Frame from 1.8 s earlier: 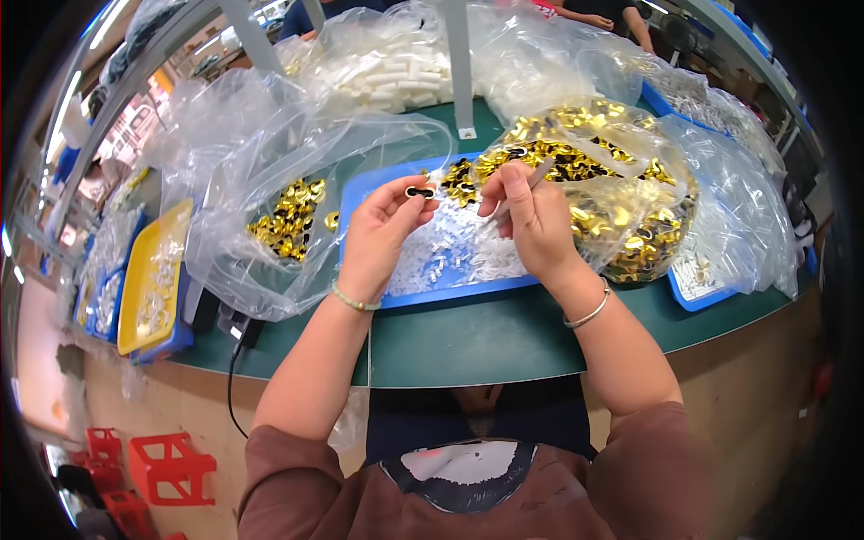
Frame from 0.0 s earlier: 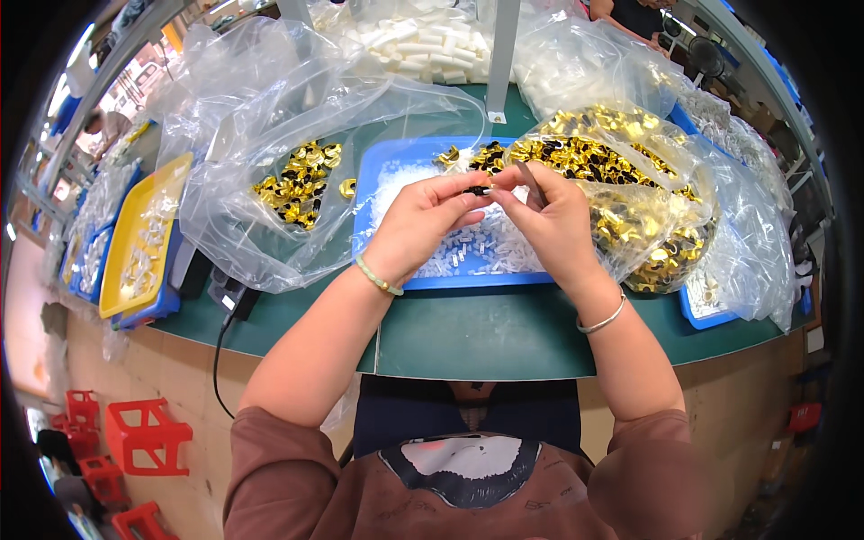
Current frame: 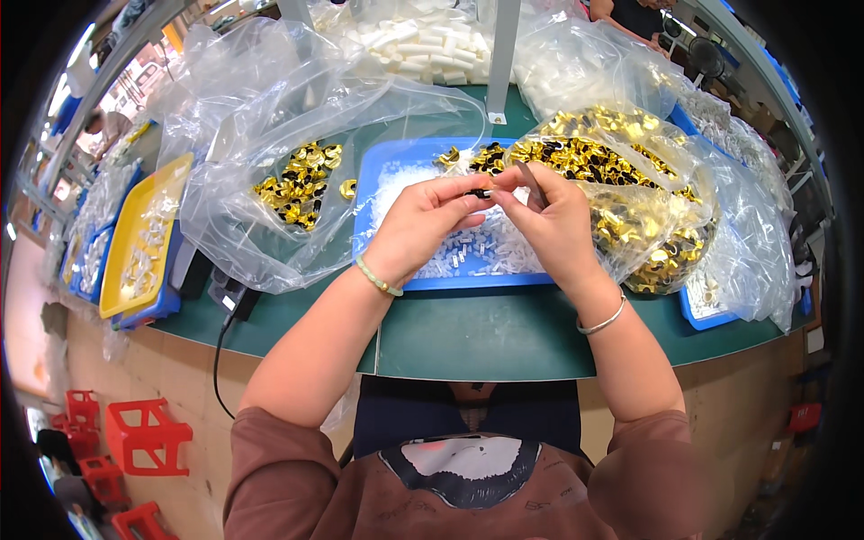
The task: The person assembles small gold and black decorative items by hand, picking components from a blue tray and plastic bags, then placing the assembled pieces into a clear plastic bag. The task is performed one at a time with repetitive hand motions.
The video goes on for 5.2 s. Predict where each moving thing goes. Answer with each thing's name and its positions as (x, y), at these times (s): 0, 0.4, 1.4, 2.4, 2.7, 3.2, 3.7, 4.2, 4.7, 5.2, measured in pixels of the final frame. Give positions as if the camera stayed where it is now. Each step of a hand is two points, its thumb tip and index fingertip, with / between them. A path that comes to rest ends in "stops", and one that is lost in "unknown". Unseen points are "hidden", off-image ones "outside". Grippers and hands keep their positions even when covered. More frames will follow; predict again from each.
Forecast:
metal tweezers: (533, 189) (524, 198) (507, 194) (571, 195) (593, 196) (545, 189) (526, 205) (514, 221) (527, 205) (528, 205)
left hand: (475, 198)/(486, 179) (473, 194)/(493, 181) (478, 199)/(496, 190) (478, 193)/(490, 178) (470, 188)/(481, 176) (463, 186)/(473, 176) (465, 191)/(473, 180) (467, 195)/(478, 186) (455, 178)/(476, 176) (462, 187)/(480, 180)
right hand: (502, 197)/(500, 181) (500, 202)/(496, 183) (498, 202)/(495, 188) (524, 175)/(520, 172) (584, 160)/(549, 181) (509, 188)/(507, 178) (497, 203)/(497, 187) (488, 214)/(487, 200) (493, 203)/(494, 190) (493, 201)/(494, 190)

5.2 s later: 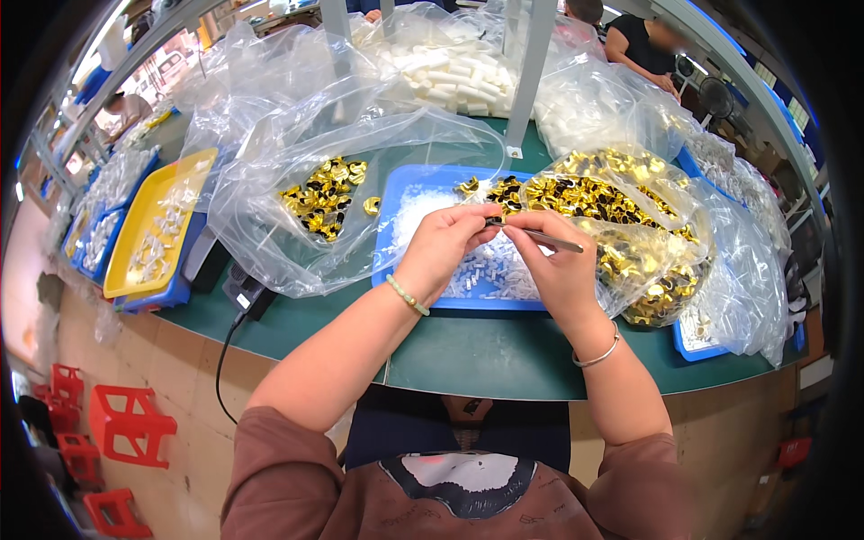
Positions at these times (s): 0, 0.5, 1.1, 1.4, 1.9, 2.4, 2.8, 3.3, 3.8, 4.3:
metal tweezers: (541, 238) (581, 228) (595, 228) (527, 239) (531, 236) (534, 233) (551, 217) (547, 222) (544, 215) (547, 214)
small gold and black piece: hidden hidden hidden hidden hidden (497, 196) (509, 215) (508, 224) stops
left hand: (481, 216)/(497, 210) (352, 182)/(354, 162) (455, 213)/(464, 205) (457, 209)/(462, 205) (471, 209)/(471, 205) (489, 197)/(497, 191) (499, 221)/(506, 210) (510, 231)/(514, 212) (510, 234)/(510, 211) (513, 238)/(510, 214)
right hand: (510, 231)/(512, 221) (546, 211)/(551, 201) (565, 204)/(565, 193) (517, 237)/(511, 221) (492, 272)/(497, 262) (512, 237)/(515, 227) (530, 225)/(527, 216) (529, 228)/(524, 219) (527, 225)/(523, 222) (524, 227)/(520, 227)

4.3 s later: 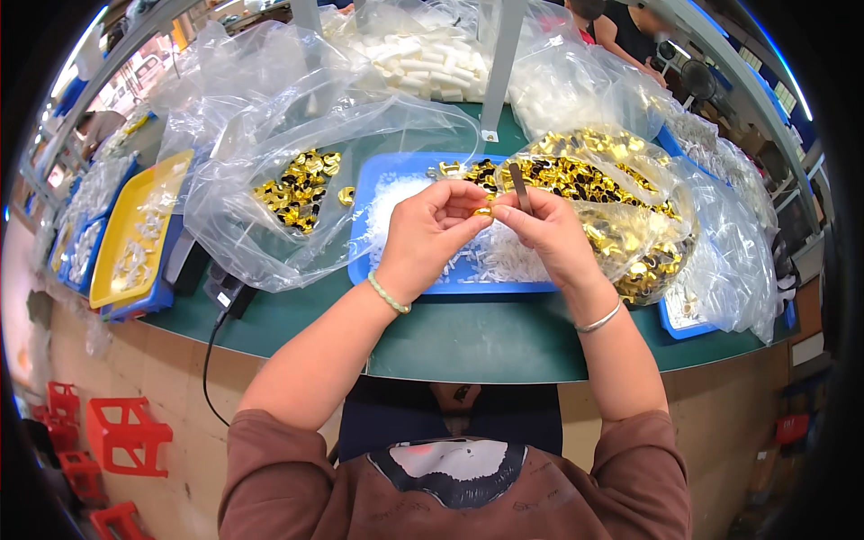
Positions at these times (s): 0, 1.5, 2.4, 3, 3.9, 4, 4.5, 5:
metal tweezers: (522, 196) (561, 199) (486, 246) (507, 233) (511, 240) (508, 224) (501, 206) (495, 204)
small gold and black piece: (483, 211) (459, 187) (449, 189) (451, 188) (455, 195) (456, 195) (480, 212) (480, 216)
left hand: (488, 221)/(484, 198) (454, 187)/(465, 178) (443, 182)/(453, 176) (440, 180)/(453, 174) (443, 188)/(457, 181) (446, 188)/(459, 181) (468, 208)/(483, 202) (470, 211)/(486, 207)
right hand: (499, 210)/(496, 210) (566, 171)/(536, 195) (495, 253)/(492, 241) (510, 237)/(507, 229) (502, 247)/(495, 238) (501, 237)/(496, 228) (498, 218)/(500, 212) (494, 218)/(498, 208)

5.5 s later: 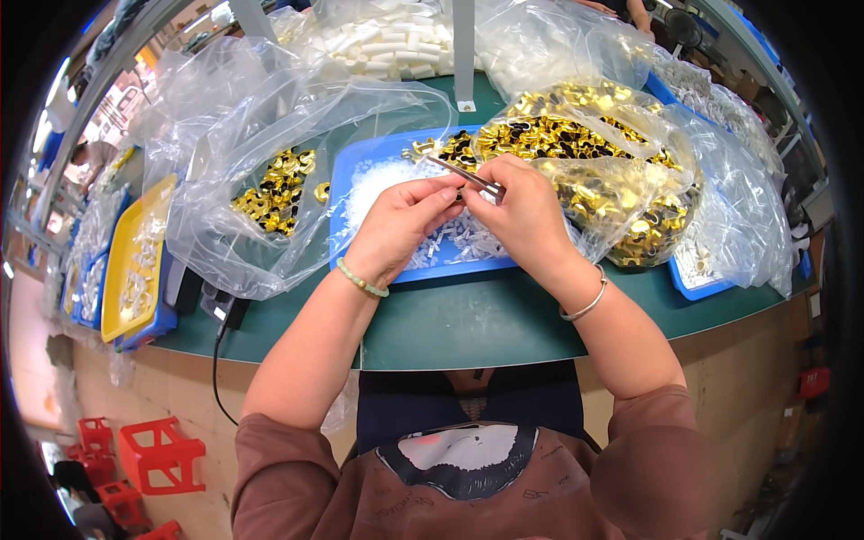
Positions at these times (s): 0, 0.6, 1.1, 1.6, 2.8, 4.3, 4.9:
metal tweezers: (470, 177) (471, 178) (469, 175) (478, 169) (502, 189) (491, 196) (489, 199)
small gold and black piece: (459, 196) (458, 192) (454, 190) hidden (443, 178) (435, 182) (442, 183)
left hand: (451, 190)/(466, 181) (451, 191)/(463, 179) (458, 201)/(464, 180) (462, 198)/(472, 179) (437, 182)/(445, 168) (424, 170)/(446, 168) (435, 185)/(450, 172)
right hand: (469, 192)/(480, 187) (475, 188)/(481, 180) (469, 187)/(480, 180) (467, 187)/(478, 179) (469, 191)/(461, 175) (461, 196)/(454, 181) (459, 197)/(452, 182)

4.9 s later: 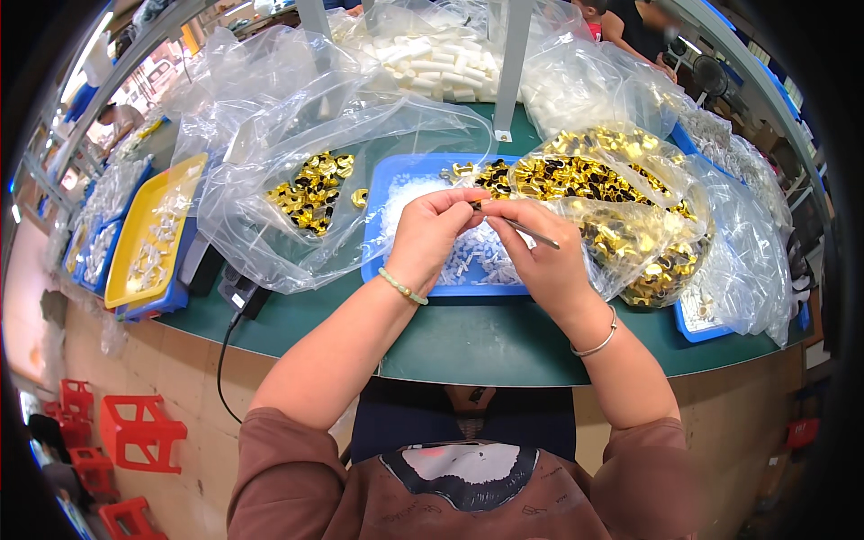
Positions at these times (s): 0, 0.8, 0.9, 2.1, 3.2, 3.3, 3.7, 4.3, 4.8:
metal tweezers: (522, 228) (574, 215) (580, 216) (461, 250) (526, 202) (527, 202) (522, 225) (529, 200) (527, 202)
small gold and black piece: (477, 207) (447, 187) (427, 179) hidden hidden hidden hidden hidden hidden
small gold and black piece: hidden hidden hidden (440, 162) (484, 198) (485, 198) (490, 207) (492, 207) (497, 219)
left hand: (470, 207)/(484, 197) (439, 192)/(451, 176) (418, 187)/(429, 168) (448, 173)/(444, 155) (476, 206)/(489, 192) (475, 205)/(490, 194) (477, 207)/(493, 203) (478, 210)/(493, 201) (485, 219)/(499, 216)
right hand: (495, 223)/(491, 208) (536, 199)/(535, 185) (540, 198)/(540, 185) (475, 257)/(472, 247) (501, 214)/(502, 203) (502, 213)/(505, 203) (508, 221)/(502, 203) (505, 214)/(506, 210) (507, 224)/(506, 217)

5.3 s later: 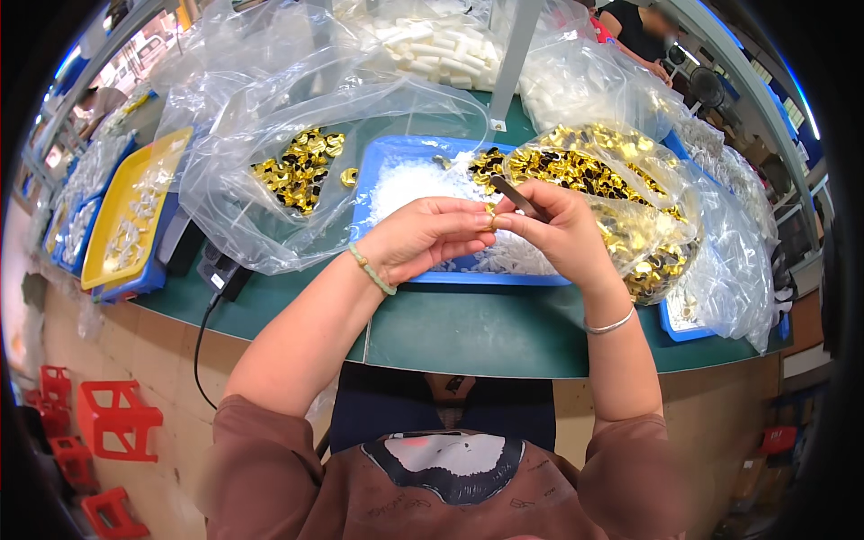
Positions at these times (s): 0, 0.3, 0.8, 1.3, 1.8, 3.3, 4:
metal tweezers: (521, 201) (538, 187) (496, 234) (495, 229) (521, 201) (508, 203) (504, 199)
small gold and black piece: (490, 213) (491, 199) (459, 177) (464, 191) (474, 197) (480, 204) (482, 204)
left hand: (481, 214)/(495, 210) (476, 198)/(492, 195) (453, 180)/(459, 168) (461, 196)/(466, 180) (471, 202)/(478, 188) (480, 211)/(492, 193) (473, 204)/(489, 190)
right hand: (502, 220)/(501, 213) (512, 198)/(508, 186) (506, 243)/(505, 232) (505, 235)/(507, 227) (511, 208)/(516, 200) (499, 208)/(500, 198) (494, 209)/(496, 201)

